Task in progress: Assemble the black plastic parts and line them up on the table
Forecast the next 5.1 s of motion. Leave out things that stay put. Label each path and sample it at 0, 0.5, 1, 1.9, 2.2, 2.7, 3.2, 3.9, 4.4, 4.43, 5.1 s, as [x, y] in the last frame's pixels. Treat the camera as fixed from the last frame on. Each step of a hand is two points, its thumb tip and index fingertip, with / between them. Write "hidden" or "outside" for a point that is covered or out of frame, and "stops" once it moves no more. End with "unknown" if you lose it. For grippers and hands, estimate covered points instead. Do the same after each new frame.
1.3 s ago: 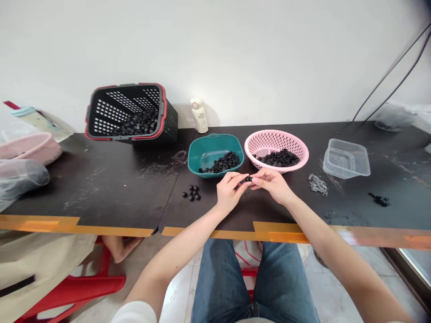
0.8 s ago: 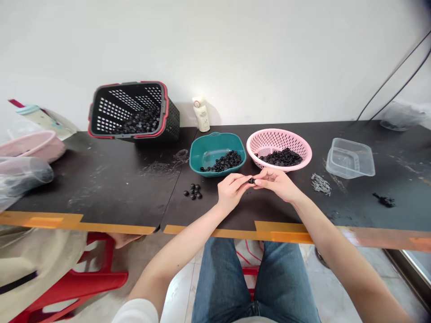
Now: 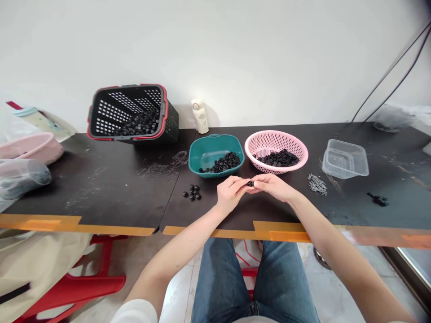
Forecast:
black plastic wheel assembly: [250, 183] [251, 184] [250, 183] [243, 182] [244, 180] [244, 183] [240, 184] [187, 190] stops
left hand: [250, 188]/[250, 180] [250, 189]/[250, 180] [249, 188]/[250, 180] [250, 184]/[252, 171] [248, 179]/[254, 175] [248, 184]/[253, 178] [239, 188]/[239, 184] [199, 164]/[201, 157] unknown
right hand: [254, 185]/[248, 184] [255, 185]/[246, 185] [253, 185]/[245, 183] [249, 181]/[244, 179] [250, 179]/[244, 180] [247, 184]/[243, 185] [246, 184]/[241, 185] [276, 191]/[269, 186] [330, 184]/[322, 179] [330, 182]/[323, 178] [315, 178]/[317, 178]

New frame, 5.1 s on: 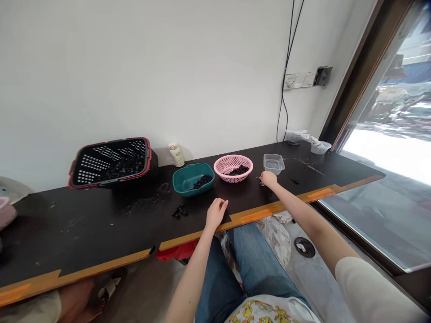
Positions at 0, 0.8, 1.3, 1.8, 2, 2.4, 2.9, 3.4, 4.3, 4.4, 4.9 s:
black plastic wheel piece: [223, 202] [223, 200] [219, 204] [220, 181] [224, 183] [224, 185] [223, 184] [223, 184] [222, 184] [222, 184] [219, 181]
small metal pin: hidden [256, 176] [246, 186] [225, 176] [224, 174] [224, 178] [222, 179] [221, 182] [222, 182] [222, 182] [219, 180]
round black plastic cap: hidden hidden hidden hidden hidden hidden hidden hidden [240, 171] [241, 172] [222, 171]
left hand: [227, 202]/[226, 207] [226, 200]/[227, 201] [226, 202]/[225, 201] [219, 184]/[220, 181] [222, 182]/[223, 180] [221, 184]/[223, 182] [222, 184]/[223, 183] [222, 184]/[223, 183] [220, 183]/[222, 183] [220, 183]/[222, 183] [218, 182]/[219, 182]
right hand: [261, 177]/[263, 177] [256, 176]/[256, 177] [247, 181]/[246, 180] [227, 172]/[226, 172] [227, 173]/[224, 171] [230, 175]/[228, 174] [226, 178]/[224, 178] [224, 181]/[221, 181] [240, 172]/[240, 172] [240, 172]/[241, 174] [225, 170]/[223, 170]

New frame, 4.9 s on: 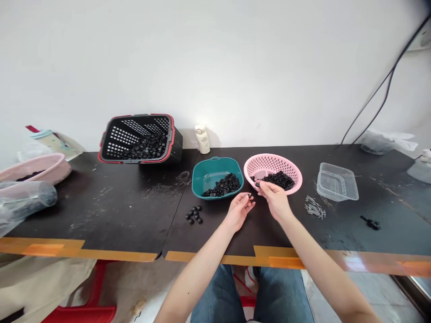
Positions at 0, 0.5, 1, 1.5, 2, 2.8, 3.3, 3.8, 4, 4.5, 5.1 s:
round black plastic cap: [257, 184] [251, 194] [251, 195] [251, 195] [250, 196] [250, 196] [249, 197] [251, 199] stops
right hand: [263, 185]/[259, 182] [255, 193]/[253, 193] [254, 194]/[254, 195] [255, 194]/[254, 195] [253, 196]/[251, 195] [253, 196]/[252, 195] [252, 198]/[250, 195] [255, 198]/[257, 201] [255, 198]/[258, 201] [254, 199]/[257, 201] [253, 200]/[251, 202]

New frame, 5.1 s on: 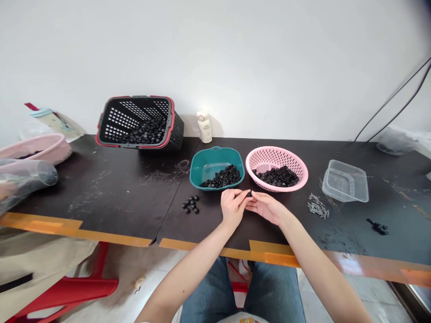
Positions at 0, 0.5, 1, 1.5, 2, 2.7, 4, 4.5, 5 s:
black plastic wheel piece: [249, 195] [248, 195] [244, 195] [190, 208] [187, 211] stops
round black plastic cap: [250, 194] [249, 194] [247, 194] [190, 208] [187, 211] stops
small metal pin: hidden hidden hidden hidden hidden hidden hidden [292, 201] [243, 201]
left hand: [249, 198]/[249, 191] [249, 198]/[249, 190] [250, 199]/[249, 192] [210, 216]/[214, 210] [197, 183]/[199, 176] [207, 182]/[208, 181] [203, 183]/[205, 179] [206, 174]/[208, 171] [231, 178]/[232, 175]
right hand: [253, 194]/[250, 195] [252, 195]/[251, 194] [251, 192]/[247, 196] [241, 206]/[240, 209] [240, 209]/[239, 212] [245, 204]/[242, 207] [312, 199]/[311, 200] [297, 205]/[290, 201] [248, 200]/[246, 196]

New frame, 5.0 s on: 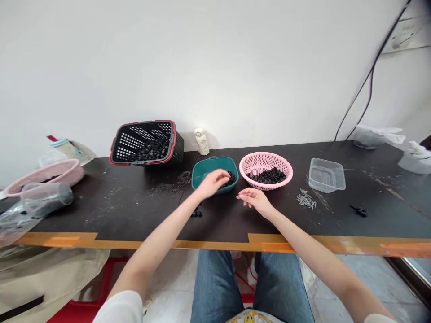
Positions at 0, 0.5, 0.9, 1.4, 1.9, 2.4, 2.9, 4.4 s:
black plastic wheel piece: [229, 177] [243, 196] [244, 195] [245, 195] [243, 194] [244, 195] [231, 196] [239, 195]
round black plastic cap: hidden hidden hidden hidden hidden [246, 169] [244, 191] [244, 192]
left hand: [227, 180]/[227, 178] [243, 192]/[244, 193] [243, 191]/[244, 196] [243, 191]/[245, 196] [241, 189]/[246, 196] [242, 191]/[246, 196] [238, 195]/[236, 192] [245, 196]/[242, 193]
right hand: [241, 195]/[240, 194] [248, 193]/[246, 192] [247, 193]/[245, 194] [248, 195]/[245, 190] [244, 170]/[242, 168] [243, 166]/[243, 167] [247, 192]/[244, 185] [246, 193]/[249, 190]

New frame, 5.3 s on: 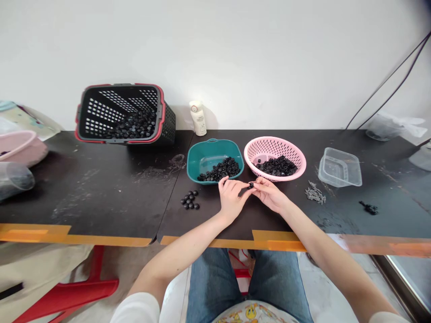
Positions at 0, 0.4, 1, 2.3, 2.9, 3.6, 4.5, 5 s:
black plastic wheel piece: [245, 189] [245, 189] [248, 185] [251, 188] [252, 189] [250, 191] [251, 188] [254, 191]
right hand: [255, 186]/[258, 184] [254, 186]/[258, 184] [256, 185]/[254, 181] [257, 189]/[252, 184] [258, 191]/[260, 189] [255, 192]/[266, 192] [256, 188]/[258, 187] [255, 193]/[263, 191]

